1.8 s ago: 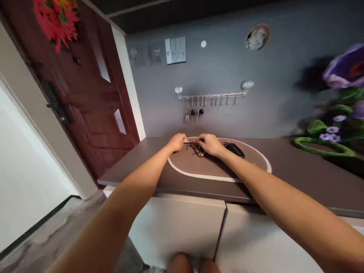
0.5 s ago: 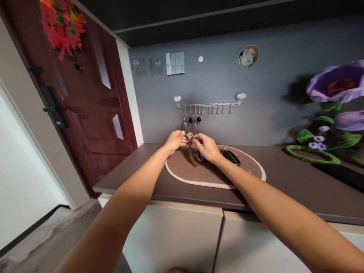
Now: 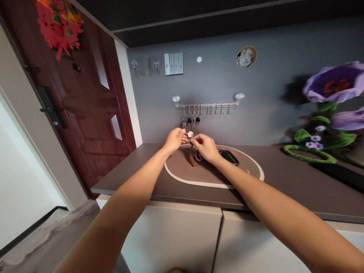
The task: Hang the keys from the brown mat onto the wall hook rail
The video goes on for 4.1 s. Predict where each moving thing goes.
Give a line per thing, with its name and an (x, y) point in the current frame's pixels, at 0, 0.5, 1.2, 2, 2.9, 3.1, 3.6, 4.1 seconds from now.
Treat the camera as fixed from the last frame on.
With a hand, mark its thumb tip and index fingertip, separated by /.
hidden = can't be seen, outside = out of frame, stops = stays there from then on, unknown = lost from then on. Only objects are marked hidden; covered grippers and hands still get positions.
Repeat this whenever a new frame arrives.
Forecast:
keys with brown patterned strap: (191, 147) (193, 147) (200, 143) (204, 138) (203, 123) (204, 124) (203, 127) (203, 127)
left hand: (186, 128)/(186, 134) (183, 127)/(183, 134) (195, 139)/(193, 144) (192, 143)/(191, 149) (191, 143)/(190, 149) (191, 142)/(190, 149) (191, 142)/(189, 149) (192, 147)/(192, 148)
right hand: (192, 140)/(193, 142) (194, 138)/(195, 139) (202, 131)/(203, 133) (206, 126)/(207, 129) (204, 113)/(205, 114) (205, 113)/(205, 115) (205, 117)/(205, 119) (204, 116)/(204, 121)

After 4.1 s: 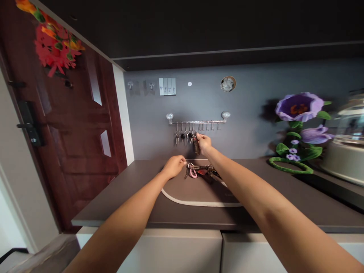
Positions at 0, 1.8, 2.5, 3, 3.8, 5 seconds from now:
keys with pink loop: (192, 172) (191, 171) (187, 166) (184, 159) (189, 160) (197, 164)
left hand: (185, 162)/(186, 164) (181, 170)/(181, 174) (175, 156)/(177, 160) (176, 150)/(177, 150) (184, 151)/(184, 153) (186, 157)/(184, 162)
right hand: (196, 132)/(196, 136) (199, 160)/(196, 157) (198, 159)/(193, 157) (193, 158)/(189, 153) (190, 157)/(190, 155) (197, 150)/(196, 152)

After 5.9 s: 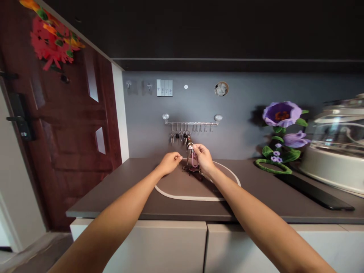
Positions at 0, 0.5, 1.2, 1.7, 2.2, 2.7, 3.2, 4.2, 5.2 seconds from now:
keys with pink loop: (193, 155) (197, 144) (194, 139) (194, 142) stops
black key with dark brown leather fob: hidden (196, 174) (196, 174) (196, 174) (196, 174) (196, 174) (199, 175) (193, 165) (184, 157)
left hand: (182, 157)/(181, 162) (183, 161)/(182, 165) (183, 161)/(183, 165) (183, 161)/(182, 165) (182, 160)/(181, 164) (186, 160)/(187, 161) (201, 172)/(203, 174) (191, 160)/(191, 159) (177, 140)/(178, 141)
right hand: (194, 145)/(193, 148) (198, 136)/(197, 137) (196, 130)/(196, 132) (195, 133)/(194, 134) (194, 137)/(194, 137) (198, 145)/(199, 141) (206, 153)/(207, 150) (208, 158)/(204, 154) (203, 160)/(197, 158)

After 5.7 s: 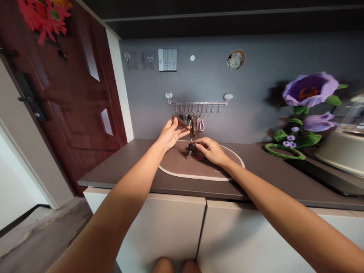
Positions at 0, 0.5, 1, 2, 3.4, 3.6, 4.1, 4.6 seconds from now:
black key with dark brown leather fob: (189, 136) (189, 137) (192, 134) (209, 138) (206, 123) stops
left hand: (178, 117)/(180, 119) (179, 119)/(182, 120) (171, 122)/(174, 122) (198, 145)/(196, 145) (194, 143)/(195, 146) stops
right hand: (197, 145)/(194, 143) (195, 148)/(191, 148) (201, 140)/(198, 141) (216, 128)/(213, 130) (208, 110)/(208, 113) (208, 110)/(208, 112) (209, 111)/(209, 113) (207, 109)/(207, 111)

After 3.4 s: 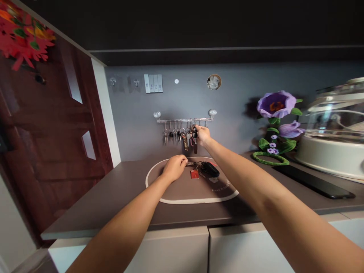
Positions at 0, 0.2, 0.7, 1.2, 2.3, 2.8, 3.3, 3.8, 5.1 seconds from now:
right hand: (195, 126)/(196, 128) (196, 126)/(196, 128) (197, 126)/(197, 128) (194, 125)/(194, 127) (194, 133)/(194, 134) (197, 141)/(198, 137) (205, 168)/(202, 167) (210, 172)/(204, 170) (207, 164)/(208, 165)

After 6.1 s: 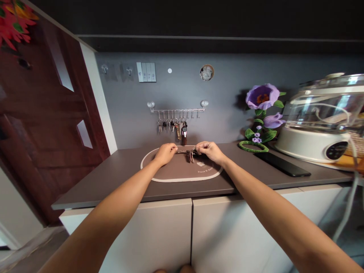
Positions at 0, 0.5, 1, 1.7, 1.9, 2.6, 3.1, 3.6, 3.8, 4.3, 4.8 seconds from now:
ring with black-headed and silver keys: (195, 152) (193, 149) (188, 142) (178, 138) (175, 137) (168, 138) (169, 142) (174, 143) (181, 139) (191, 126) (191, 127)
left hand: (176, 148)/(177, 150) (177, 148)/(177, 150) (175, 145)/(176, 147) (180, 139)/(179, 137) (176, 137)/(176, 138) (164, 128)/(165, 131) (169, 131)/(169, 133) (172, 134)/(173, 133) (171, 134)/(172, 136) (176, 143)/(177, 147) (176, 144)/(177, 148)
right hand: (197, 148)/(199, 153) (196, 144)/(194, 145) (191, 133)/(190, 133) (181, 126)/(179, 129) (179, 125)/(179, 130) (176, 140)/(175, 142) (174, 138)/(173, 136) (177, 136)/(176, 137) (183, 129)/(183, 132) (190, 115)/(191, 119) (190, 118)/(190, 121)

